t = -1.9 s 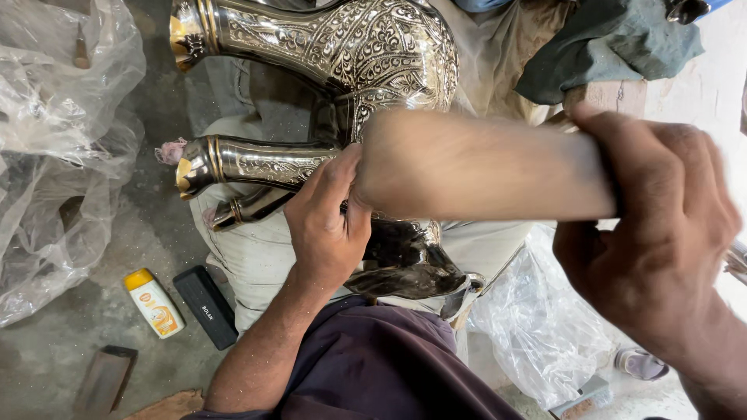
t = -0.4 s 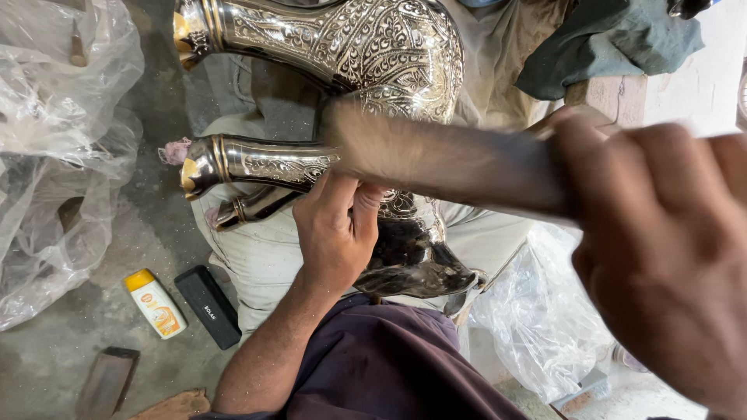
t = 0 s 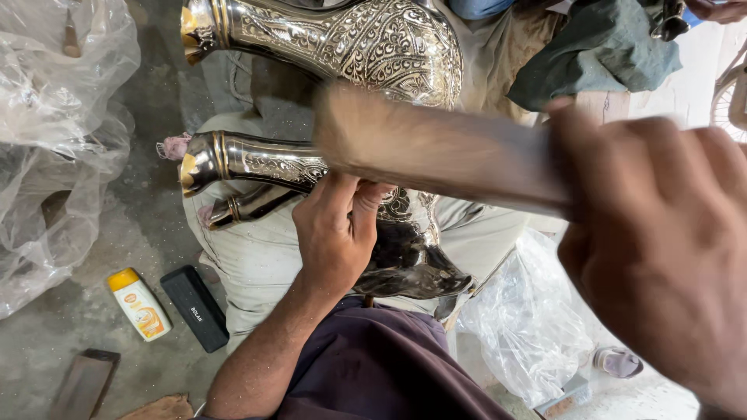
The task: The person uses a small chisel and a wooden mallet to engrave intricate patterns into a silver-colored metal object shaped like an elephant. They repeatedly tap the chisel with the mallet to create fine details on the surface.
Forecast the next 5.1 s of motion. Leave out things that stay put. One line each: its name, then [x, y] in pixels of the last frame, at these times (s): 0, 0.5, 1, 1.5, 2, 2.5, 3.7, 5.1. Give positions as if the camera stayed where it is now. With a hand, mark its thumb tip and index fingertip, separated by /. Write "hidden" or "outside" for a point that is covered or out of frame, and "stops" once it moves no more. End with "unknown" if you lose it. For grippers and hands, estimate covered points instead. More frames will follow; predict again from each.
wooden mallet stick: [537, 167] [539, 180] [530, 195] [537, 240] [474, 250] [450, 284] [453, 230] [433, 238]
small chisel: hidden [360, 193] [335, 195] [310, 197] [328, 216] [335, 216] hidden [349, 207]
left hand: [378, 190]/[373, 177] [387, 184]/[379, 166] [376, 190]/[379, 188] [332, 201]/[306, 192] [375, 216]/[368, 207] [357, 204]/[339, 201] [387, 219]/[375, 213] [371, 219]/[359, 202]
right hand: [587, 189]/[558, 127] [599, 197]/[544, 109] [574, 188]/[545, 125] [542, 210]/[548, 146] [488, 221]/[473, 173] [452, 224]/[425, 196] [482, 223]/[448, 186] [472, 188]/[453, 159]

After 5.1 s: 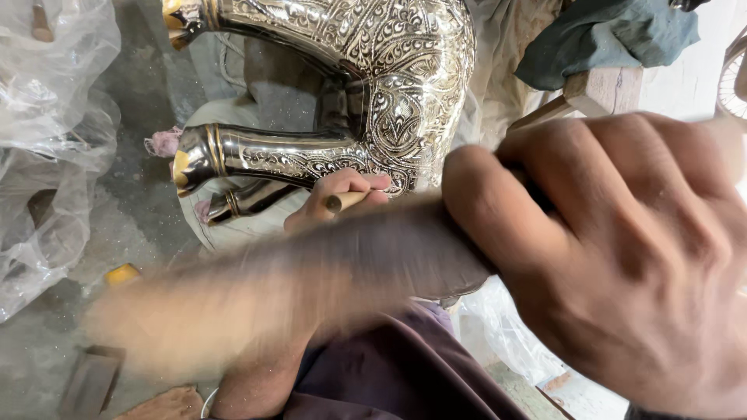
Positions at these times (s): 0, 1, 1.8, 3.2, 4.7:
wooden mallet stick: [449, 239] [524, 164] [536, 167] [583, 134] [500, 98]
small chisel: [353, 199] [443, 155] [120, 212] [322, 177] [338, 173]
left hand: [376, 212]/[363, 194] [440, 178]/[454, 137] [175, 212]/[116, 189] [349, 185]/[329, 159] [357, 186]/[341, 177]
right hand: [491, 184]/[473, 154] [508, 198]/[543, 178] [506, 203]/[526, 192] [577, 181]/[607, 135] [535, 99]/[515, 58]

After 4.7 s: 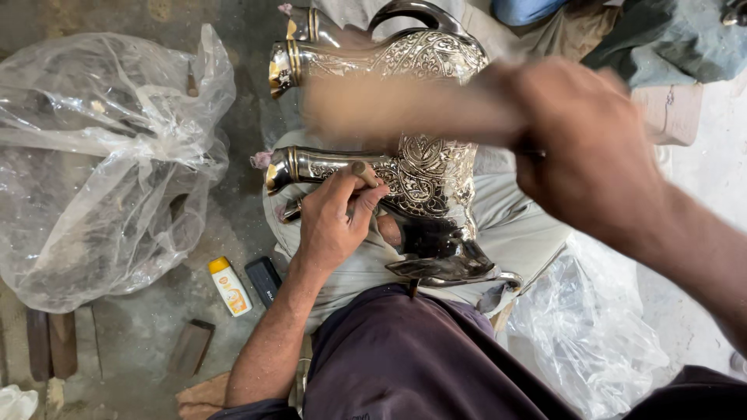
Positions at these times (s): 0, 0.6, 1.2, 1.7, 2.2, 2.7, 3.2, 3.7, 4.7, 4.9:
wooden mallet stick: [484, 114] [504, 124] [527, 154] [524, 133] [447, 115] [423, 139] [476, 143] [494, 147] [460, 133] [457, 123]
small chisel: [370, 178] [370, 180] [372, 182] [354, 184] [353, 180] [358, 184] [362, 188] [367, 191] [357, 190] [357, 188]
left hand: [384, 188]/[372, 181] [385, 191]/[371, 184] [384, 192]/[375, 184] [371, 192]/[360, 180] [369, 186]/[356, 181] [376, 188]/[361, 195] [376, 189]/[362, 194] [376, 194]/[366, 190] stops
right hand: [514, 115]/[490, 85] [526, 124]/[493, 91] [523, 134]/[513, 116] [547, 129]/[529, 100] [431, 104]/[415, 88] [443, 104]/[438, 95] [450, 125]/[463, 107] [485, 115]/[478, 104] [485, 128]/[426, 78] [472, 106]/[404, 69]

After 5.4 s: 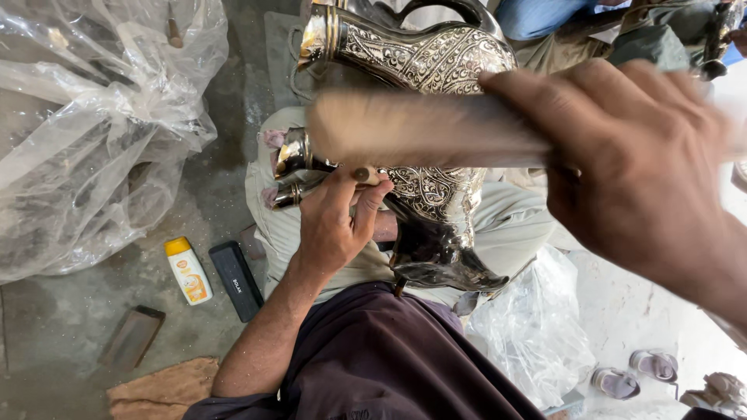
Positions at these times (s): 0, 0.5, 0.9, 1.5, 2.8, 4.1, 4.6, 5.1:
wooden mallet stick: [519, 131] [540, 100] [538, 107] [535, 138] [553, 116] [558, 119] [607, 94] [566, 128]
left hand: [385, 185]/[375, 177] [386, 184]/[378, 172] [389, 187]/[377, 172] [388, 190]/[385, 175] [384, 188]/[372, 176] [390, 192]/[385, 162] stops
right hand: [565, 131]/[506, 104] [540, 143]/[523, 78] [537, 136]/[519, 90] [552, 130]/[529, 96] [536, 164]/[551, 99] [526, 130]/[540, 125] [531, 138]/[542, 120] [536, 135]/[539, 132]

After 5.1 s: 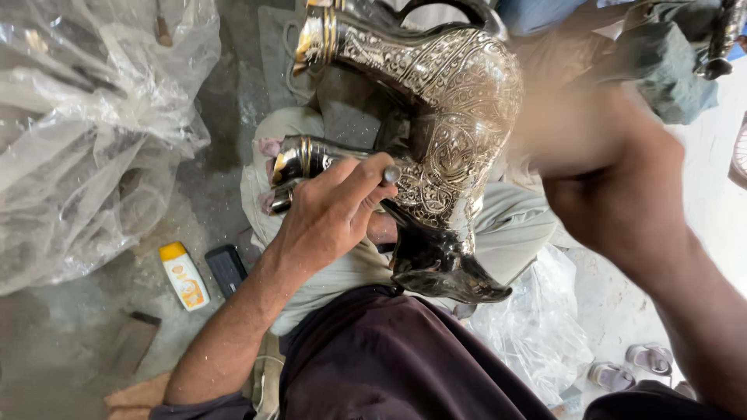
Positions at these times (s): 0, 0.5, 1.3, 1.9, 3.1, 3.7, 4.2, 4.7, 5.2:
wooden mallet stick: [578, 128] [565, 212] [577, 193] [519, 191] [543, 226] [517, 224] [476, 233] [484, 234] [486, 238]
small chisel: [389, 178] [269, 211] [298, 197] [420, 175] [425, 189] [295, 199] [270, 214] [277, 239] [295, 237]
left hand: [391, 193]/[390, 163] [301, 206]/[275, 195] [330, 206]/[309, 184] [391, 185]/[419, 162] [400, 202]/[425, 179] [311, 207]/[302, 190] [292, 222]/[277, 206] [306, 247]/[284, 223] [324, 247]/[300, 218]
right hand: [545, 135]/[549, 133] [488, 187]/[502, 168] [531, 212]/[552, 200] [533, 208]/[540, 175] [527, 234]/[542, 203] [498, 246]/[523, 228] [467, 259]/[479, 230] [472, 256]/[485, 232] [468, 258]/[484, 236]

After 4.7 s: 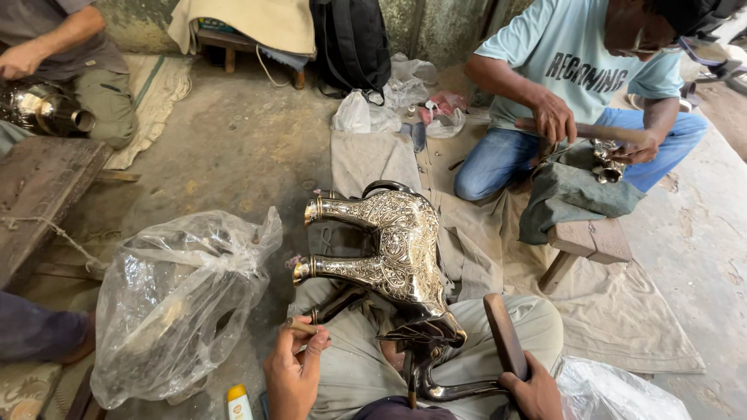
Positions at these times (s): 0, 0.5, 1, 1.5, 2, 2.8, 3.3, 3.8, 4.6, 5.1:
wooden mallet stick: [510, 354] [517, 359] [480, 291] [466, 282] [467, 270] [463, 275] [463, 280] [442, 264] [401, 242] [412, 200]
small chisel: [306, 329] [315, 325] [363, 266] [371, 273] [371, 274] [372, 278] [374, 278] [311, 291] [274, 303] [301, 233]
left hand: [322, 331]/[311, 322] [331, 329]/[318, 315] [363, 279]/[365, 257] [362, 287]/[369, 265] [363, 287]/[370, 267] [364, 290]/[373, 268] [363, 288]/[374, 270] [325, 290]/[318, 290] [285, 302]/[275, 301] [312, 241]/[298, 219]
right hand: [504, 376]/[515, 354] [506, 382]/[520, 361] [467, 326]/[488, 280] [482, 302]/[460, 254] [465, 306]/[465, 258] [469, 300]/[455, 263] [466, 301]/[462, 262] [462, 285]/[445, 240] [418, 254]/[421, 225] [422, 231]/[419, 190]

